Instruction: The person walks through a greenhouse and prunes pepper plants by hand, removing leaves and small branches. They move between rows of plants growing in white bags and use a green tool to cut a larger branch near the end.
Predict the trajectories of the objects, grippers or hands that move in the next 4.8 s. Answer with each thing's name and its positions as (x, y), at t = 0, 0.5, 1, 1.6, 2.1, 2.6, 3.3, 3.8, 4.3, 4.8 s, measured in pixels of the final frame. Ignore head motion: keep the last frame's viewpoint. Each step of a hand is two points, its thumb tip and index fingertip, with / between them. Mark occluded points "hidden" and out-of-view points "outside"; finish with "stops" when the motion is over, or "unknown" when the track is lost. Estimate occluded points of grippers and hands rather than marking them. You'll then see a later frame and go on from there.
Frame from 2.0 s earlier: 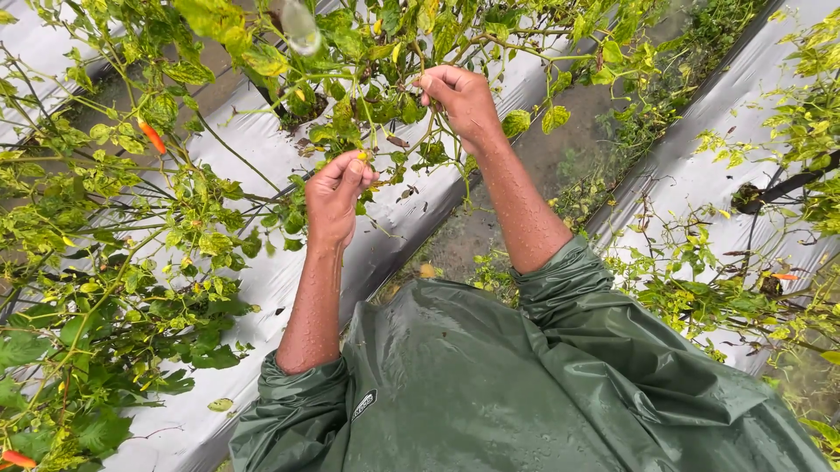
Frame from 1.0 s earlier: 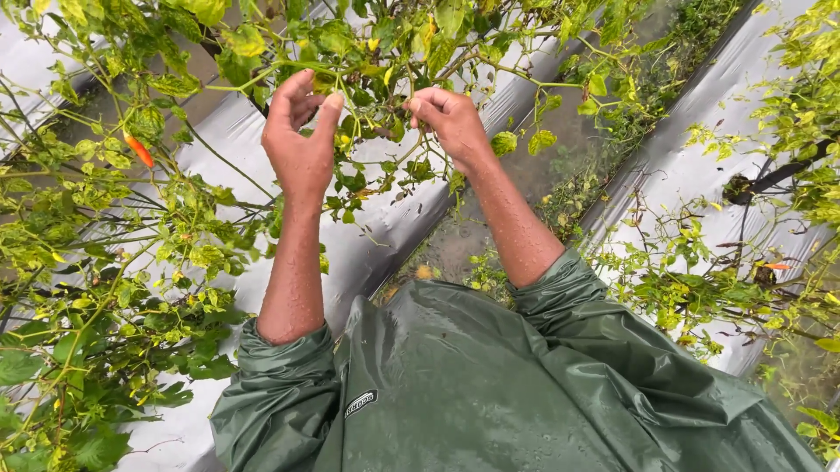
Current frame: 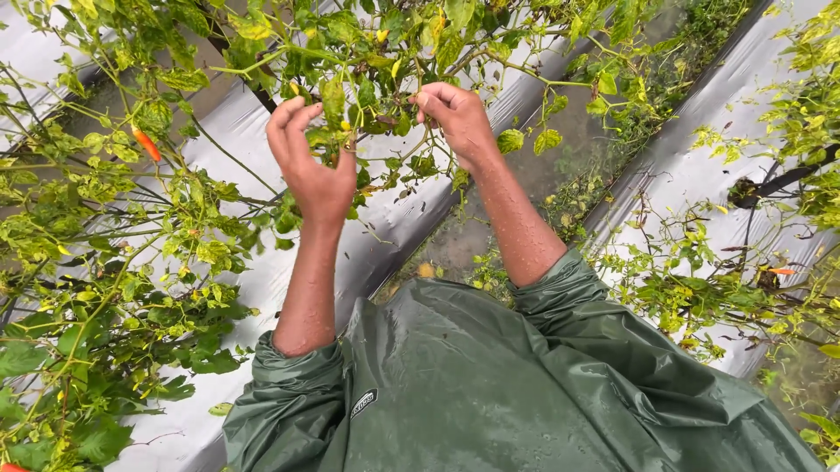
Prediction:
left hand: (343, 133)/(318, 107) (363, 128)/(377, 117) (375, 134)/(380, 117) (381, 146)/(378, 125) (376, 152)/(377, 131) (353, 127)/(357, 104) (363, 140)/(366, 124) (372, 150)/(376, 134) (263, 113)/(259, 90) (233, 103)/(237, 94)
right hand: (418, 96)/(414, 102) (419, 94)/(412, 97) (398, 126)/(395, 100) (412, 65)/(379, 46) (390, 45)/(368, 34) (386, 46)/(376, 35) (380, 51)/(366, 47) (357, 80)/(347, 57) (382, 56)/(361, 50) (401, 52)/(378, 44)

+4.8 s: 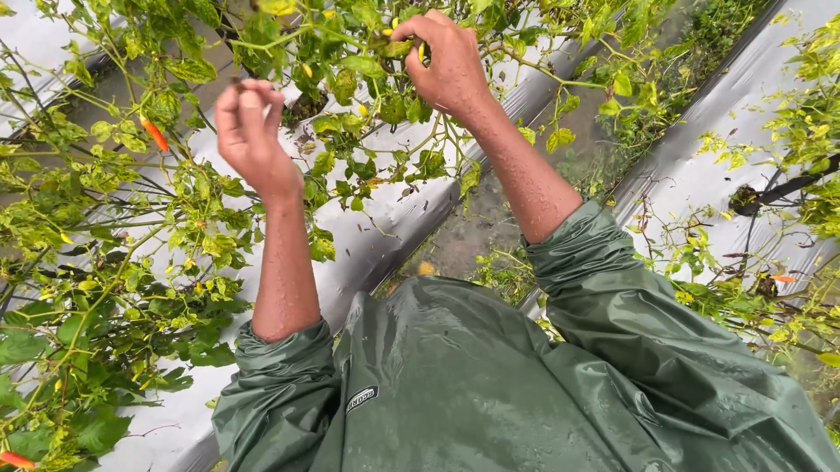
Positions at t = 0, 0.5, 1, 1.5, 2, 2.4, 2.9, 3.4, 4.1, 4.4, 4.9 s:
small withered yellow chili pepper: hidden hidden hidden hidden hidden hidden hidden hidden outside (462, 18) (456, 37)
left hand: (249, 94)/(253, 85) (274, 50)/(254, 20) (259, 47)/(264, 40) (296, 87)/(274, 50) (359, 78)/(378, 82) (357, 110)/(377, 116) (343, 120)/(360, 118) (309, 110)/(326, 99) (411, 41)/outside (455, 38)/(467, 1) (459, 39)/(475, 21)
right hand: (417, 48)/(394, 40) (426, 74)/(400, 63) (436, 64)/(412, 52) (426, 57)/(406, 51) (427, 66)/(410, 50) (420, 59)/(406, 59) (463, 20)/(455, 6) outside (451, 20)/(433, 9) (464, 32)/(450, 17) (449, 99)/(444, 67)

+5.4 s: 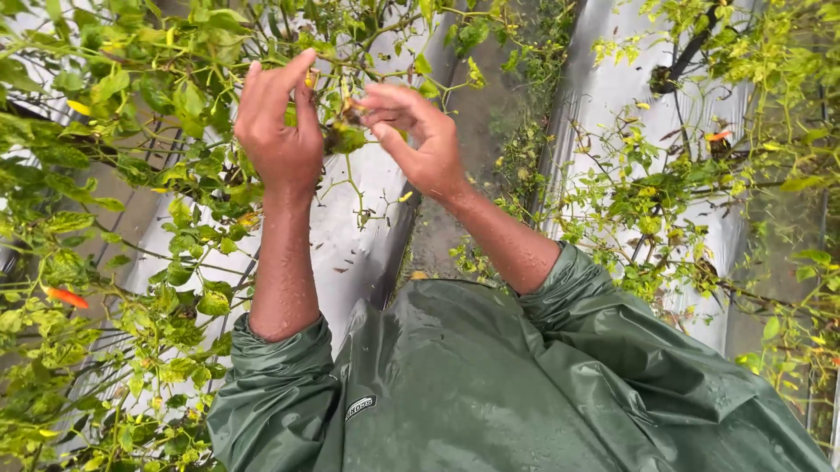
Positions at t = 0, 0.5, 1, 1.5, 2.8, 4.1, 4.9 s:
small withered yellow chili pepper: (310, 80) (333, 89) (313, 101) (317, 98) outside hidden hidden
left hand: (302, 78)/(305, 53) (323, 82)/(331, 67) (301, 95)/(311, 79) (309, 91)/(315, 76) outside outside outside
right hand: (371, 125)/(370, 85) (388, 128)/(372, 139) (351, 150)/(345, 124) (373, 146)/(356, 135) (412, 29)/(407, 39) outside outside

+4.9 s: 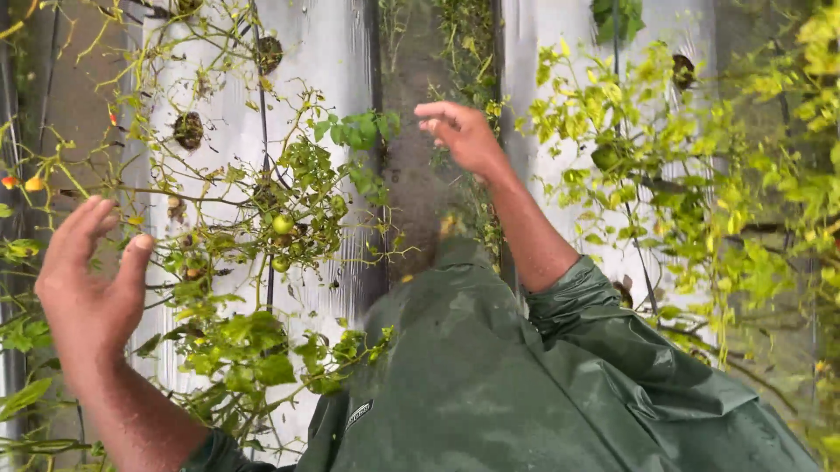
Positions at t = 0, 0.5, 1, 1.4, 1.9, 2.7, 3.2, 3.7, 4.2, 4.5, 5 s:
left hand: (143, 239)/(108, 202) (202, 222)/(178, 197) (178, 120)/(162, 99) outside outside outside outside outside outside outside outside
right hand: (434, 121)/(417, 110) outside outside outside outside outside outside outside outside outside outside

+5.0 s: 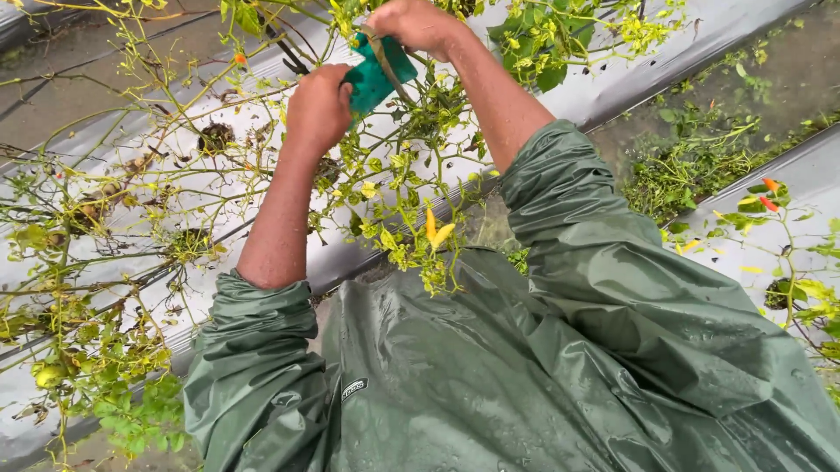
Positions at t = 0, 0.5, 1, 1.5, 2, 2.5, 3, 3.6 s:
green plastic sheet: (378, 72) (368, 72) (368, 57) (340, 45) (410, 76) (467, 107) (495, 256) (514, 355)
left hand: (345, 85)/(352, 100) (334, 78)/(335, 67) (320, 46)/(331, 43) (312, 34)/(322, 32) (377, 137)/(376, 147) (364, 162)/(387, 171) (277, 233)/(282, 226) (231, 279)/(235, 266)
right hand: (372, 23)/(376, 41) (397, 62)/(389, 38) (398, 17)/(401, 23) (409, 41)/(411, 37) (474, 90)/(463, 87) (560, 129)/(542, 123) (546, 366)/(558, 364) (508, 384)/(516, 379)

